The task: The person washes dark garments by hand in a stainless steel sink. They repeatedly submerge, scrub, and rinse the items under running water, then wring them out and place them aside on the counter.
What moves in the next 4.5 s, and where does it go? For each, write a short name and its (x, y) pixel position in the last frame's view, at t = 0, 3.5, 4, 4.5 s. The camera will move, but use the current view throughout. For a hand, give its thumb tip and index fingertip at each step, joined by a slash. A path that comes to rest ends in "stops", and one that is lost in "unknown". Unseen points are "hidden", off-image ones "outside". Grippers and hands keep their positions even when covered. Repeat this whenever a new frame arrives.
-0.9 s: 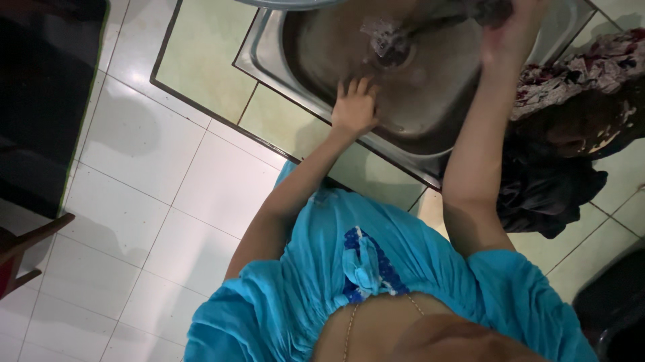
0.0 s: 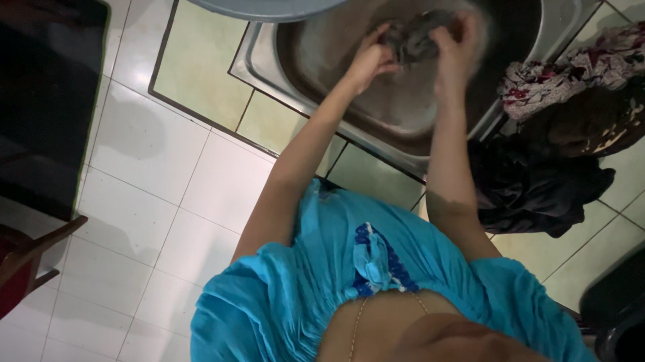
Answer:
small gray rag: (417, 37) (356, 25) (382, 36) (389, 46)
left hand: (386, 49)/(392, 24) (366, 41)/(355, 10) (389, 47)/(380, 23) (381, 55)/(383, 28)

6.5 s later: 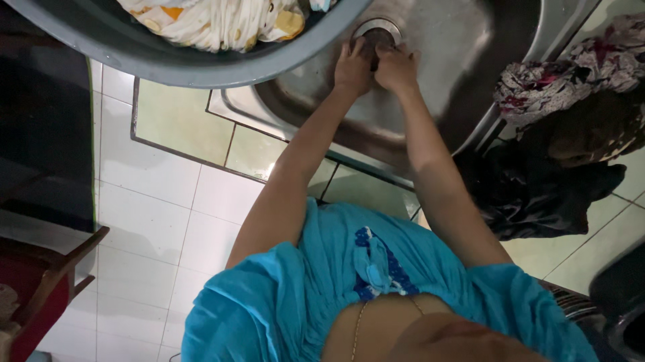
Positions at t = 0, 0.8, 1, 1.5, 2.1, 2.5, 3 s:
left hand: (369, 73)/(370, 49) (365, 78)/(364, 53) (362, 77)/(362, 58) (356, 82)/(358, 64) (361, 76)/(371, 61) stops
right hand: (383, 69)/(380, 54) (387, 67)/(380, 55) (389, 73)/(382, 56) (388, 77)/(381, 67) (380, 76)/(378, 73) (395, 68)/(387, 62) (376, 82)/(377, 73)

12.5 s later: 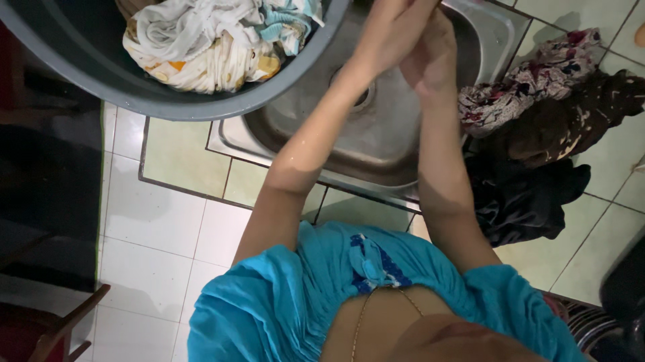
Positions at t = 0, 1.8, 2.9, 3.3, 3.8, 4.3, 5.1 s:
dark brown patterned garment: (564, 123) (564, 123) (564, 123) (564, 123) (564, 123) (537, 118) (530, 123)
left hand: outside (358, 67)/(368, 62) (355, 54)/(370, 52) (348, 55)/(351, 64) (340, 76)/(345, 82) (334, 94)/(338, 100) (337, 98)/(339, 104)
right hand: (432, 29)/(414, 4) outside (368, 74)/(367, 64) (371, 101)/(372, 86) (481, 118)/(505, 92) (515, 126)/(581, 112) (561, 110)/(583, 105)

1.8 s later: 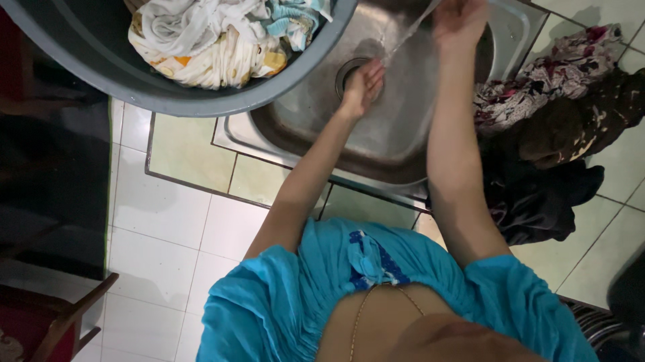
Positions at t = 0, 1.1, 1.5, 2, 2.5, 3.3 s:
dark brown patterned garment: (574, 123) (574, 123) (574, 123) (574, 123) (551, 119) (542, 125)
left hand: (368, 64)/(378, 59) (365, 50)/(380, 49) (357, 51)/(360, 61) (348, 73)/(354, 79) (343, 91)/(346, 97) (345, 95)/(347, 101)
right hand: outside (377, 71)/(377, 61) (379, 99)/(380, 84) (493, 119)/(519, 93) (528, 127)/(599, 114) (578, 112)/(602, 107)

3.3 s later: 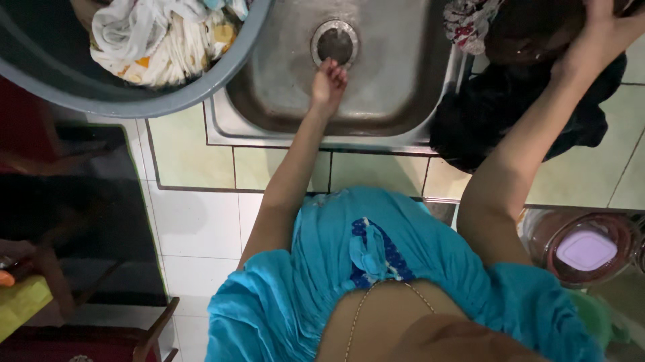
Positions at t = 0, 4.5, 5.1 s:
dark brown patterned garment: (539, 27) (342, 1) (345, 1)
left hand: (328, 60)/(333, 66) outside outside
right hand: outside outside (369, 16)/outside

